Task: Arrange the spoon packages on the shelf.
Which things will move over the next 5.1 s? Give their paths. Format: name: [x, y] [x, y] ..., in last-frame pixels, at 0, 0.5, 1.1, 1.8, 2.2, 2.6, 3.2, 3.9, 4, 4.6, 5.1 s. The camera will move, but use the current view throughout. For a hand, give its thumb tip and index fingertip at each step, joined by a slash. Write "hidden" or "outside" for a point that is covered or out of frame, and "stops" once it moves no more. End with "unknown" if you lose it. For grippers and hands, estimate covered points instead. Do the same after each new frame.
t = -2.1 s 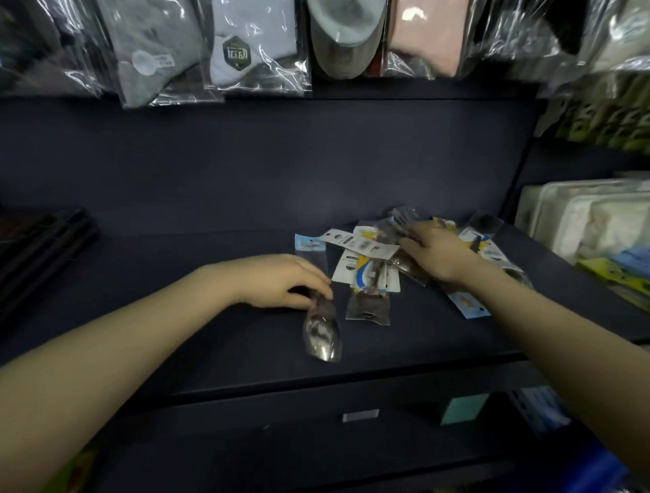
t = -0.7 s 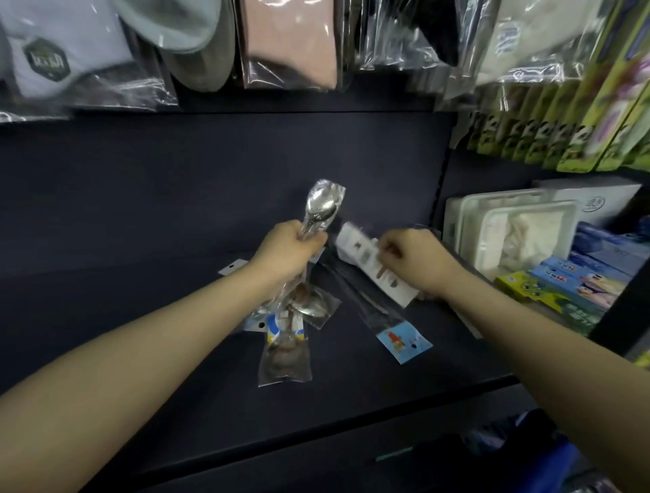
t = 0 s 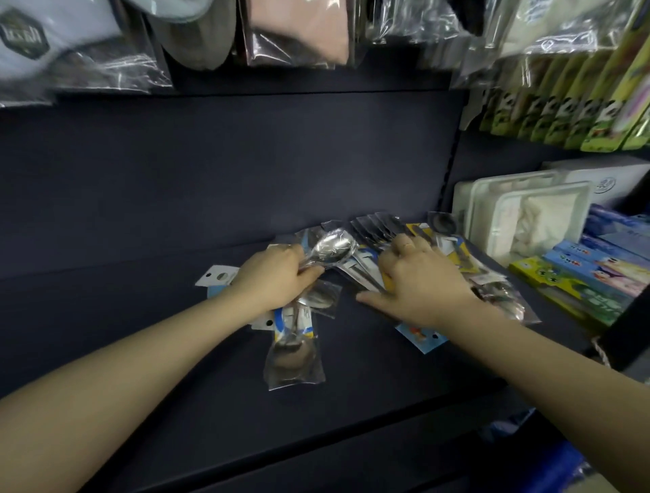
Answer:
spoon in clear bag with blue label: [289, 269] [283, 235] [237, 221] [233, 293] [261, 324] [204, 331] [108, 342] [48, 352] [28, 363] [18, 329] [30, 328]
spoon in clear bag with blue label: [391, 310] [371, 272] [255, 205] [233, 298] [257, 329] [202, 337] [113, 335] [74, 342] [53, 353] [33, 349] [33, 349]
spoon in clear bag with blue label: hidden hidden hidden hidden [317, 263] [275, 266] [204, 252] [43, 336] [19, 347] [164, 296] [22, 240]
spoon in yellow card package: [269, 287] [269, 287] [269, 287] [325, 218] [367, 241] hidden hidden [374, 238] stops
left hand: [321, 260]/[300, 264] [309, 223]/[299, 233] [274, 227]/[267, 204] [274, 282]/[251, 274] [310, 335]/[269, 328] [257, 322]/[248, 325] [137, 283]/[145, 300] [75, 314]/[70, 312] [56, 317]/[49, 315] [79, 294]/[67, 290] [75, 309]/[86, 300]
right hand: [357, 295]/[387, 271] [390, 261]/[388, 274] [276, 169]/[258, 166] [340, 234]/[345, 237] [376, 258]/[386, 228] [314, 263]/[284, 240] [259, 207]/[272, 226] [98, 360]/[97, 339] [67, 347]/[83, 341] [178, 218]/[166, 221] [35, 220]/[45, 215]

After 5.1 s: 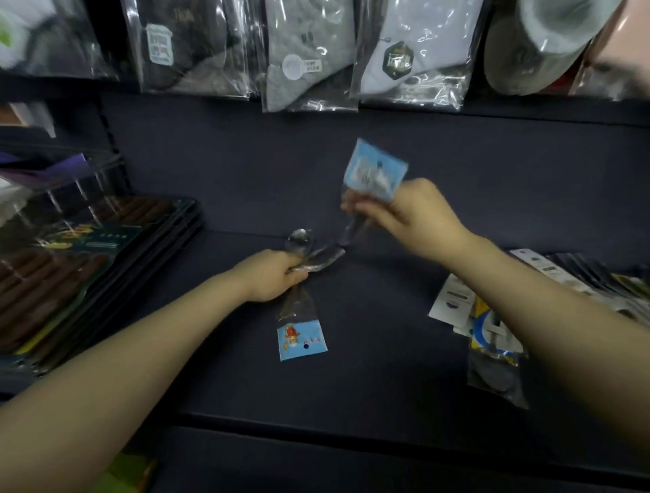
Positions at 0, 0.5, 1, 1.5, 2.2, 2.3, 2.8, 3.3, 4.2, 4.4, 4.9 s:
spoon in clear bag with blue label: [274, 276] [193, 291] [266, 312] [340, 301] [305, 291] [308, 294] [313, 283] [306, 278] [324, 304] [338, 301] [350, 291]
spoon in clear bag with blue label: [299, 297] [299, 297] [299, 297] [274, 294] [280, 289] [280, 292] [295, 283] [298, 278] [304, 297] [331, 299] [345, 291]
spoon in clear bag with blue label: [355, 213] [309, 277] [291, 297] [287, 293] [288, 289] [290, 292] [305, 283] [304, 278] [314, 301] [335, 301] [348, 291]
left hand: [308, 271]/[306, 266] [241, 260]/[230, 272] [274, 266]/[279, 259] [299, 300]/[261, 287] [280, 290]/[283, 287] [282, 291]/[287, 284] [302, 238]/[315, 265] [314, 240]/[320, 260] [350, 257]/[361, 281] [347, 278]/[335, 301] [352, 278]/[334, 260]
right hand: [356, 199]/[346, 196] [332, 272]/[312, 272] [318, 251]/[301, 242] [335, 225]/[341, 229] [317, 230]/[322, 229] [314, 236]/[321, 236] [324, 215]/[321, 214] [338, 197]/[329, 186] [346, 190]/[357, 200] [330, 211]/[361, 218] [347, 238]/[349, 239]

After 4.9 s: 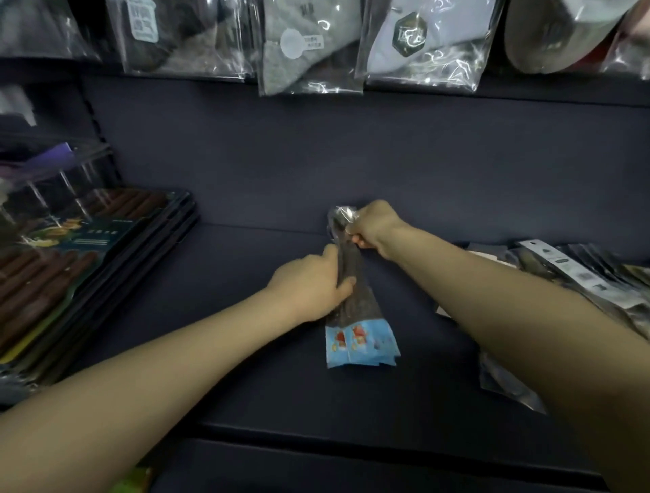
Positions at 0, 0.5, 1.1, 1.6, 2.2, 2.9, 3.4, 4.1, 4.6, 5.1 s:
spoon in clear bag with blue label: [353, 288] [344, 286] [339, 293] [332, 289] stops
spoon in clear bag with blue label: [347, 288] [339, 286] [329, 292] stops
spoon in clear bag with blue label: [350, 288] [341, 286] [334, 293] stops
spoon in yellow card package: [498, 330] [498, 330] [498, 330] [606, 382] [456, 332] [484, 329] [476, 342] [459, 329] [500, 347] [515, 339]
spoon in yellow card package: [471, 285] [471, 285] [471, 285] [471, 285] [468, 295] [474, 283] [460, 331] [454, 326] [478, 339] [495, 333]
spoon in yellow card package: hidden hidden [485, 307] [485, 307] [485, 307] [485, 307] [485, 307] [485, 344] [481, 339] [496, 332]
left hand: [355, 274]/[336, 255] [357, 294]/[343, 268] [377, 271]/[373, 242] [464, 319]/[526, 306] [426, 298]/[426, 322] [455, 287]/[443, 313] [455, 310]/[445, 324] [434, 304]/[452, 316] [496, 357]/[503, 313] [482, 327]/[484, 300]
right hand: [350, 231]/[351, 232] [352, 240]/[356, 234] [484, 282]/[450, 283] [545, 326]/[534, 317] [489, 300]/[438, 290] [469, 287]/[445, 271] [470, 242]/[471, 245] [500, 318]/[468, 318] [491, 293]/[521, 232] [532, 323]/[523, 301]

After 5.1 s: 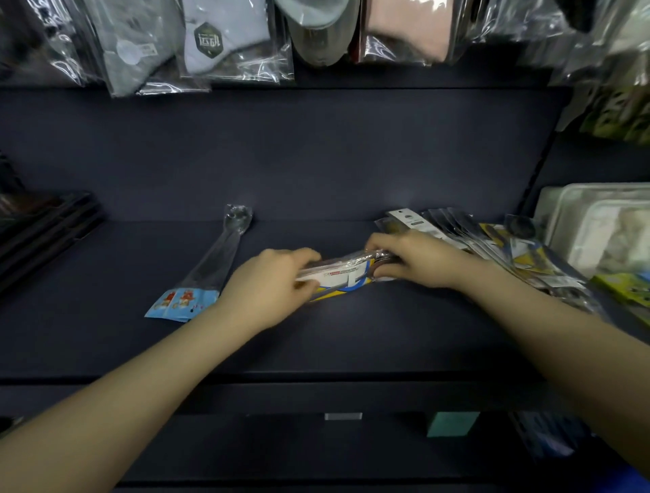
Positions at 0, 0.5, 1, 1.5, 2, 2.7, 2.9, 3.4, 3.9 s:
spoon in yellow card package: [325, 278] [327, 283] [297, 259] [265, 254] [262, 253] stops
spoon in yellow card package: [329, 280] [330, 285] [299, 260] [267, 253] [264, 253] stops
spoon in yellow card package: [333, 280] [333, 285] [301, 260] [269, 254] [265, 254] stops
spoon in yellow card package: [429, 230] [429, 230] [429, 230] [429, 230] [429, 230] [446, 261] [425, 217] [371, 259] [371, 275]
spoon in yellow card package: hidden hidden hidden [419, 250] [419, 250] [419, 250] [422, 251] [431, 255] [421, 224]
left hand: [314, 274]/[323, 254] [327, 285]/[312, 278] [283, 284]/[285, 262] [216, 285]/[234, 252] [231, 288]/[245, 260] [360, 257]/[369, 240] [396, 231]/[371, 192] [364, 223]/[365, 226] [368, 239]/[369, 242]
right hand: [373, 272]/[368, 255] [364, 270]/[369, 256] [315, 212]/[316, 208] [273, 218]/[286, 215] [260, 248]/[271, 246] [445, 240]/[447, 233] [429, 225]/[429, 236] [424, 256]/[434, 257] [441, 224]/[431, 225]

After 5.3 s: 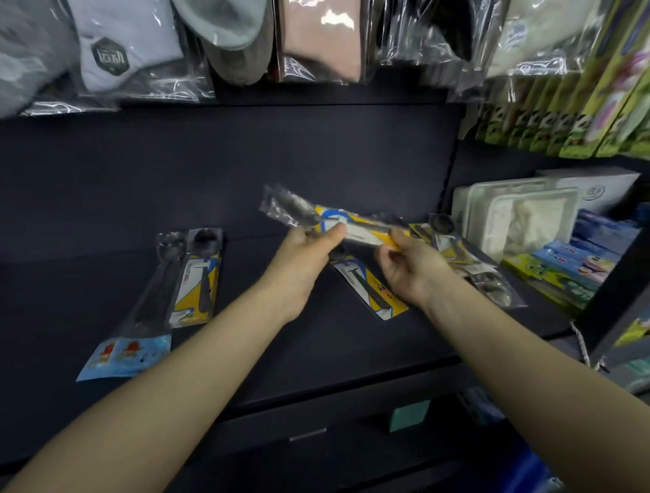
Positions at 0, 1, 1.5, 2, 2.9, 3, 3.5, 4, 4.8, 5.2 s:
spoon in yellow card package: [335, 224] [311, 278] [334, 277] [330, 284] [311, 323] [316, 318] [302, 297] [264, 277] [230, 273] [231, 272]
spoon in yellow card package: [343, 226] [318, 280] [335, 280] [333, 284] [313, 323] [319, 318] [305, 297] [271, 277] [240, 273] [237, 271]
spoon in yellow card package: [366, 285] [334, 270] [343, 279] [341, 283] [317, 324] [322, 319] [307, 298] [270, 278] [239, 274] [237, 272]
bunch of yellow spoon packages: [404, 241] [404, 241] [408, 242] [371, 280] [324, 325] [329, 320] [311, 297] [275, 278] [244, 273] [241, 272]
left hand: [341, 225]/[339, 224] [319, 214]/[329, 231] [337, 239]/[338, 235] [331, 224]/[329, 237] [341, 302]/[337, 249] [337, 324]/[323, 252] [302, 311]/[285, 275] [267, 300]/[253, 276] [244, 320]/[245, 267] [256, 325]/[241, 269]
right hand: [387, 232]/[387, 235] [329, 256]/[325, 271] [385, 253]/[405, 240] [352, 244]/[362, 255] [342, 226]/[357, 250] [344, 226]/[357, 251] [313, 221]/[326, 219] [256, 262]/[282, 237] [253, 261]/[250, 260] [236, 273]/[241, 263]

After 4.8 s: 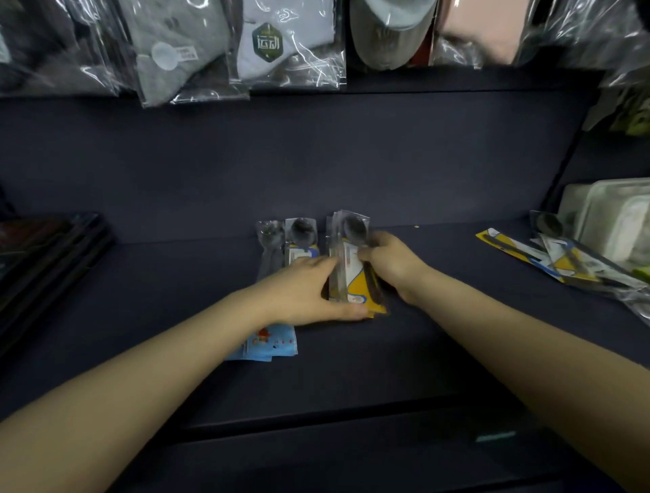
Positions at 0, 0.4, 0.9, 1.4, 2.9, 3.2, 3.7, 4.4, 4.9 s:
spoon in yellow card package: [350, 264] [350, 263] [350, 263] [359, 260] [382, 264] stops
spoon in yellow card package: [352, 264] [351, 263] [351, 263] [360, 260] [383, 264] stops
spoon in yellow card package: [353, 265] [352, 264] [352, 263] [361, 261] [383, 265] stops
bunch of yellow spoon packages: [355, 265] [353, 264] [353, 264] [362, 261] [384, 264] stops
large spoon in yellow card package: [561, 249] [561, 249] [561, 249] [561, 249] [468, 271] [476, 255] [473, 280] [494, 254] [470, 281]
large spoon in yellow card package: [528, 257] [528, 257] [528, 257] [528, 257] [538, 265] [542, 253] [512, 294] [532, 261] [497, 286]
large spoon in yellow card package: [614, 280] [614, 280] [614, 280] [614, 280] [614, 280] [614, 280] [614, 280] [543, 258] [505, 288]
left hand: [371, 314]/[350, 259] [374, 320]/[348, 260] [368, 317]/[348, 278] [398, 309]/[365, 250] [536, 234]/[541, 243] [569, 251]/[534, 252] [591, 258]/[563, 249] [600, 220]/[579, 205] [550, 268]/[548, 241]
right hand: [358, 253]/[350, 252] [343, 264]/[344, 254] [359, 268]/[348, 256] [386, 253]/[382, 234] [571, 281]/[597, 265] [598, 260]/[597, 255] [624, 240]/[607, 258] [626, 203]/[635, 213] [545, 271]/[568, 261]

